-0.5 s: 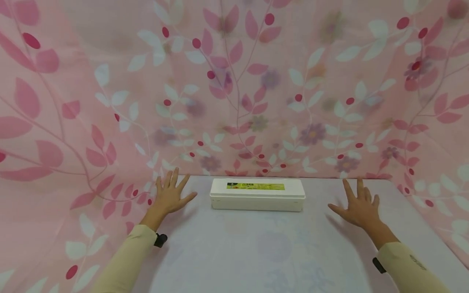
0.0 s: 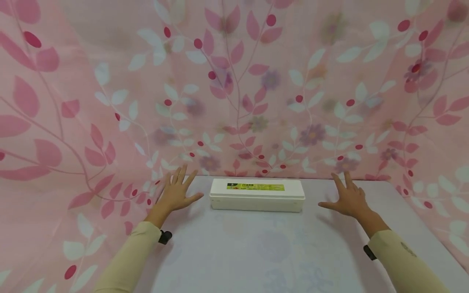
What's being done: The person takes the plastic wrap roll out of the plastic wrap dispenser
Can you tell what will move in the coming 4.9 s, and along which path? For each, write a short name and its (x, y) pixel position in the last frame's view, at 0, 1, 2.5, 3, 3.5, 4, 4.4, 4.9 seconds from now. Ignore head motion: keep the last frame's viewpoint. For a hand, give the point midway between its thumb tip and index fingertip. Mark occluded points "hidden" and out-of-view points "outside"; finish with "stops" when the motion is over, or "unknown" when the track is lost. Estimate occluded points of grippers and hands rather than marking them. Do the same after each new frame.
left hand: (196, 184) (212, 188) (220, 188) stops
right hand: (325, 189) (297, 191) (289, 191) stops

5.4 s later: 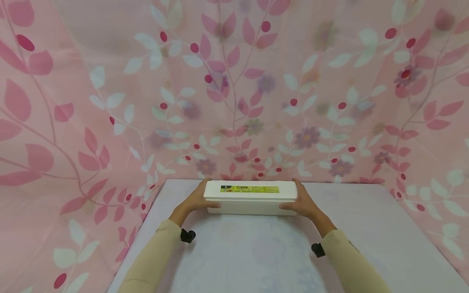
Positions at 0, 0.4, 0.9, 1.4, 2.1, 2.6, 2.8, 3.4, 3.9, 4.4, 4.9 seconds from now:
white dispenser lid with green label: (251, 190) (251, 189) (251, 190) (248, 192) (247, 201) (247, 209) (247, 211) (248, 222) (248, 226) (248, 230) (247, 230)
left hand: (216, 193) (215, 191) (213, 190) (209, 194) (205, 204) (203, 210) (204, 212) (204, 222) (204, 228) stops
right hand: (286, 192) (288, 191) (286, 193) (285, 196) (286, 204) (286, 213) (286, 215) (287, 225) (287, 231) stops

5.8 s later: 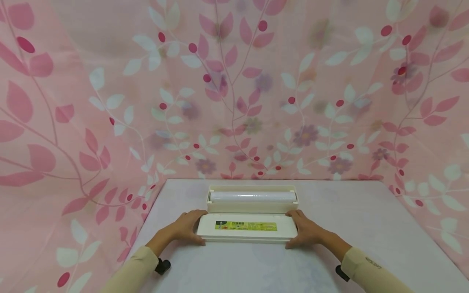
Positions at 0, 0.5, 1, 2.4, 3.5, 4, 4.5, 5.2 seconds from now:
left hand: (205, 228) (203, 229) (204, 229) (206, 226) (205, 227) (203, 227) (198, 222) (193, 196)
right hand: (285, 231) (287, 229) (287, 229) (287, 228) (287, 227) (287, 227) (295, 229) (307, 214)

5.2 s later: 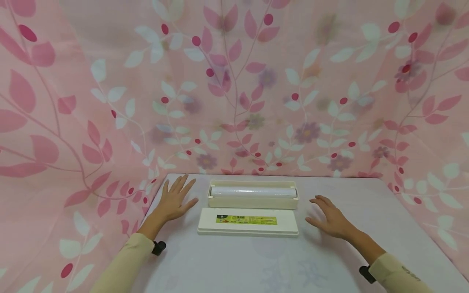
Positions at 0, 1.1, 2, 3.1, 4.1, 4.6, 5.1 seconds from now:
left hand: (194, 191) (213, 182) (217, 186) (217, 187) unknown
right hand: (308, 210) (302, 192) (282, 186) (271, 187) (268, 191) stops

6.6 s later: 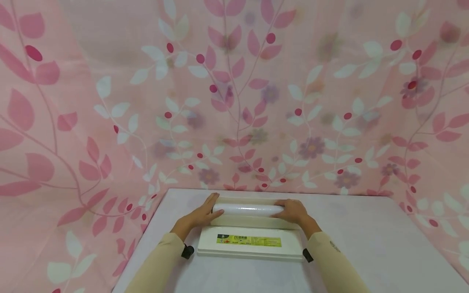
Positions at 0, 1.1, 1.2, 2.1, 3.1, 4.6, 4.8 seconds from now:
plastic wrap roll: (254, 210) (255, 209) (255, 209) (255, 210) (254, 204) (263, 193) (264, 194)
right hand: (271, 212) (272, 211) (272, 210) (271, 211) (272, 207) (282, 199) (284, 200)

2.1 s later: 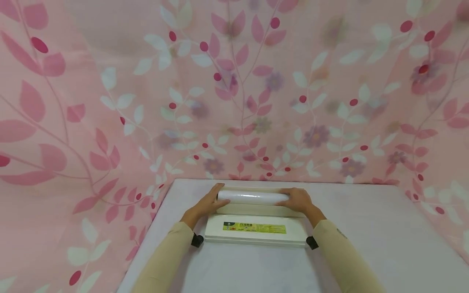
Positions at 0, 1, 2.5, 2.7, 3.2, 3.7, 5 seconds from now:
plastic wrap roll: (259, 198) (258, 192) (266, 181) (267, 182) (274, 178) (286, 182) (324, 195)
right hand: (275, 199) (275, 195) (285, 187) (287, 188) (294, 188) (305, 193) (341, 213)

